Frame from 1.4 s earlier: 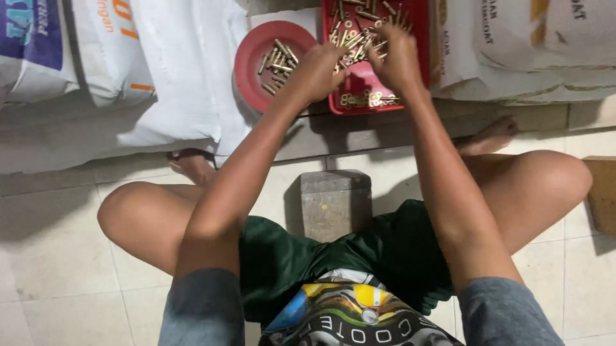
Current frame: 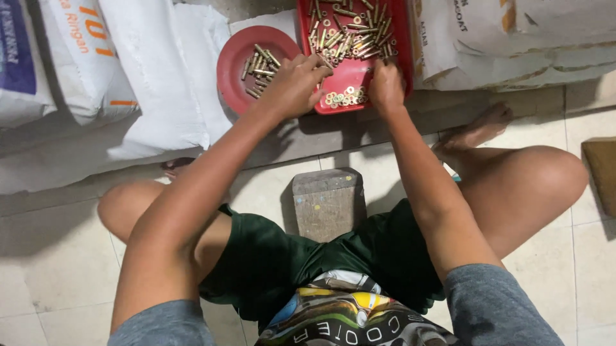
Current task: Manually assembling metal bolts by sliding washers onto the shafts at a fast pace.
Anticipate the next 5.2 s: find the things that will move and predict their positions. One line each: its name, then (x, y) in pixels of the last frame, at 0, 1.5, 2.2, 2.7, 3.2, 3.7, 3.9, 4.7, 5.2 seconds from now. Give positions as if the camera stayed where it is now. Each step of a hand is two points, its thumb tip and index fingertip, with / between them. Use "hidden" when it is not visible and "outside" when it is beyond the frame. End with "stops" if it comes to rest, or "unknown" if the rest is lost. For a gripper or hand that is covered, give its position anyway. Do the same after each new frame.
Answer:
brass sleeve anchor bolt: hidden (326, 38) (311, 39) (329, 68) (343, 72) (333, 74) (322, 75) (325, 71) (332, 77)
left hand: (325, 90)/(329, 71) (322, 45)/(324, 40) (308, 42)/(319, 51) (326, 69)/(332, 69) (333, 82)/(342, 69) (316, 59)/(330, 35) (301, 52)/(316, 29) (301, 54)/(314, 30) (324, 80)/(335, 81)
right hand: (385, 75)/(377, 68) (345, 42)/(351, 37) (316, 63)/(330, 43) (322, 75)/(314, 53) (344, 81)/(347, 64) (335, 77)/(332, 70) (319, 79)/(316, 67) (315, 75)/(308, 70) (341, 68)/(343, 93)

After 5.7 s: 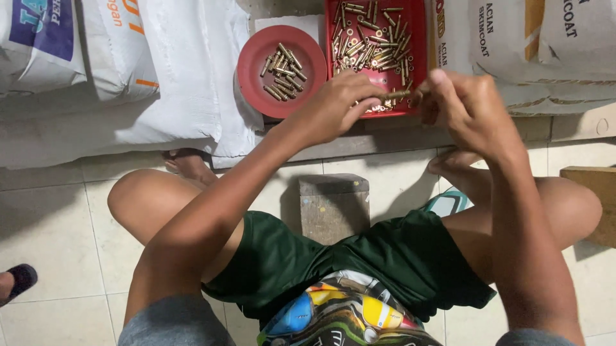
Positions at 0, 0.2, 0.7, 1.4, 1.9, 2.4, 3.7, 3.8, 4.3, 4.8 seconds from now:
brass sleeve anchor bolt: (395, 95) (387, 74) (366, 79) (368, 82) (356, 73) (354, 73) (360, 75) (359, 75) (357, 65) (354, 87)
flat metal washer: hidden hidden hidden hidden hidden hidden (373, 66) (372, 68) (364, 60) (360, 85)
left hand: (375, 105)/(386, 96) (373, 85)/(380, 77) (359, 92)/(367, 93) (364, 97)/(367, 75) (356, 84)/(355, 80) (358, 89)/(356, 99) (357, 86)/(359, 72) (356, 86)/(358, 71) (357, 76)/(356, 70) (347, 94)/(347, 89)
right hand: (433, 73)/(415, 106) (396, 207)/(409, 204) (401, 182)/(412, 194) (380, 73)/(376, 74) (376, 49)/(373, 56) (362, 98)/(365, 94) (377, 63)/(378, 58) (377, 66)/(378, 60) (378, 39)/(377, 46) (343, 113)/(354, 110)

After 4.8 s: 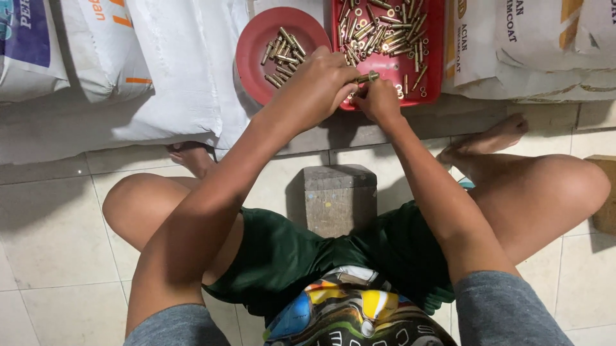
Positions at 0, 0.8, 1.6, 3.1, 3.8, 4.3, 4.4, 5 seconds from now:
brass sleeve anchor bolt: (364, 79) (373, 66) (377, 74) (379, 75) (367, 69) (350, 62) (349, 63) (345, 58)
flat metal washer: (372, 77) (391, 60) (392, 70) (395, 72) (380, 68) (361, 59) (358, 61) (353, 59)
small brass hex nut: hidden (403, 57) (403, 67) (402, 70) (385, 67) (365, 58) (362, 59) (358, 58)
left hand: (356, 87)/(356, 81) (372, 79)/(377, 57) (372, 87)/(378, 67) (372, 88)/(378, 73) (357, 84)/(359, 69) (341, 78)/(343, 66) (339, 80)/(341, 69) (332, 72)/(334, 58)
right hand: (353, 100)/(364, 97) (406, 59)/(408, 46) (399, 67)/(408, 61) (430, 46)/(434, 85) (414, 30)/(414, 74) (366, 71)/(361, 33) (361, 69)/(359, 53) (360, 63)/(358, 39)

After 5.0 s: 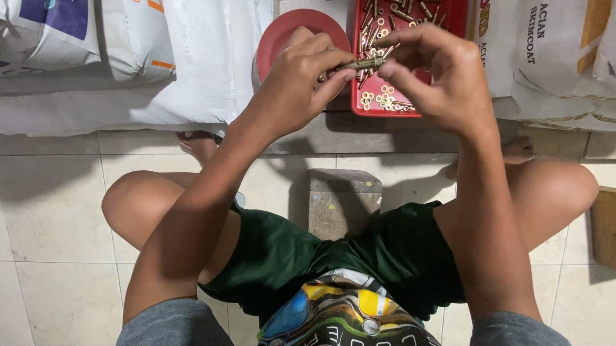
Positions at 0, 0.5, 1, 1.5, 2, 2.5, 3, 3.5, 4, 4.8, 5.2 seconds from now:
brass sleeve anchor bolt: (364, 64) (351, 70) (343, 69) (327, 70) (322, 80) stops
flat metal washer: (375, 62) (359, 71) (350, 71) (335, 66) hidden hidden hidden hidden hidden hidden hidden
small brass hex nut: (380, 62) (364, 71) (354, 72) (339, 65) hidden hidden hidden hidden hidden hidden hidden
brass sleeve anchor bolt: hidden hidden hidden hidden hidden hidden hidden hidden hidden (373, 67) (396, 52)
left hand: (353, 73)/(357, 61) (343, 76)/(338, 64) (328, 73)/(329, 62) (323, 78)/(314, 82) (306, 74)/(299, 44) (357, 74)/(373, 65) (361, 79)/(365, 71) (359, 91)/(368, 76) (356, 93)/(369, 63) (375, 76)/(378, 53) (390, 63)/(403, 43)
right hand: (382, 67)/(382, 44) (363, 51)/(360, 40) (352, 49)/(353, 74) (339, 65)/(335, 63) (389, 39)/(390, 28) (383, 90)/(383, 81) (379, 73)/(376, 64) (378, 74)/(378, 71) (377, 88)/(379, 79) (404, 64)/(403, 63) (437, 44)/(431, 31)

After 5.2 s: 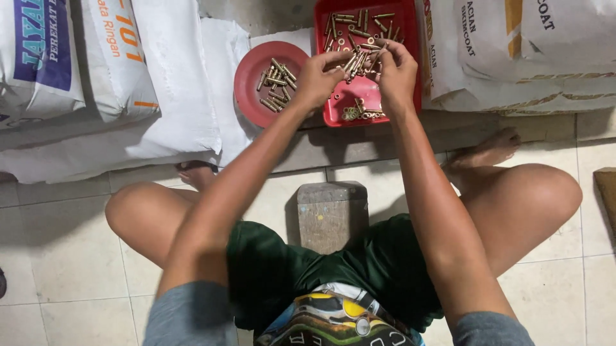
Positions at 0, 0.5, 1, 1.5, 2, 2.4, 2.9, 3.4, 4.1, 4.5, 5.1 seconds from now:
brass sleeve anchor bolt: (347, 63) (332, 59) (321, 57) (333, 69) (327, 93) (331, 98) (316, 83) (322, 78) (327, 69) (326, 72) (317, 66)
flat metal washer: hidden hidden hidden hidden hidden hidden hidden (350, 56) (332, 64) (326, 64) (318, 52)
left hand: (344, 74)/(353, 55) (322, 64)/(324, 46) (309, 59)/(314, 31) (329, 78)/(334, 73) (330, 104)/(333, 109) (331, 111)/(328, 108) (313, 93)/(315, 77) (320, 88)/(324, 71) (322, 82)/(329, 65) (321, 85)/(324, 75) (313, 77)/(316, 61)
right hand: (382, 51)/(375, 41) (345, 57)/(341, 64) (335, 53)/(329, 62) (339, 50)/(360, 72) (380, 44)/(390, 31) (392, 102)/(389, 102) (391, 105)/(388, 97) (347, 56)/(358, 29) (337, 61)/(342, 41) (328, 60)/(326, 53) (319, 56)/(321, 46)

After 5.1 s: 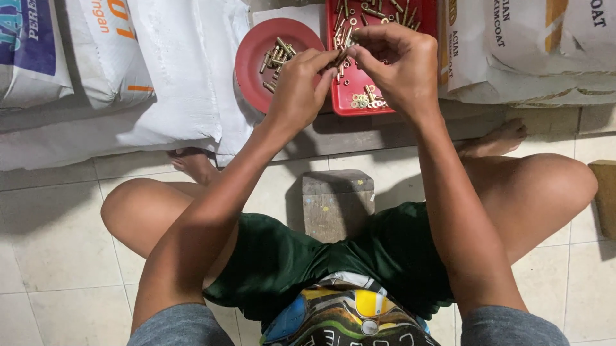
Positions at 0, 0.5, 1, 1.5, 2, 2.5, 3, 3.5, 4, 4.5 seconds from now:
brass sleeve anchor bolt: (342, 56) (340, 45) (343, 45) (345, 47) (344, 51) (331, 29) (332, 36) (319, 35) (318, 48) (333, 34)
flat metal washer: (349, 42) (346, 33) (351, 32) (352, 38) (353, 37) (325, 15) (329, 22) (317, 24) (329, 38) (347, 25)
left hand: (337, 68)/(341, 50) (334, 59)/(340, 37) (333, 61)/(340, 37) (335, 62)/(343, 40) (334, 64)/(344, 39) (337, 47)/(343, 35) (335, 52)/(344, 42) (320, 46)/(319, 37) (311, 57)/(318, 47) (324, 48)/(330, 35)
right hand: (350, 47)/(352, 36) (348, 37)/(353, 27) (351, 38)/(357, 24) (358, 36)/(353, 31) (350, 38)/(352, 26) (339, 52)/(346, 40) (336, 51)/(358, 44) (343, 54)/(356, 54) (348, 82)/(348, 78) outside

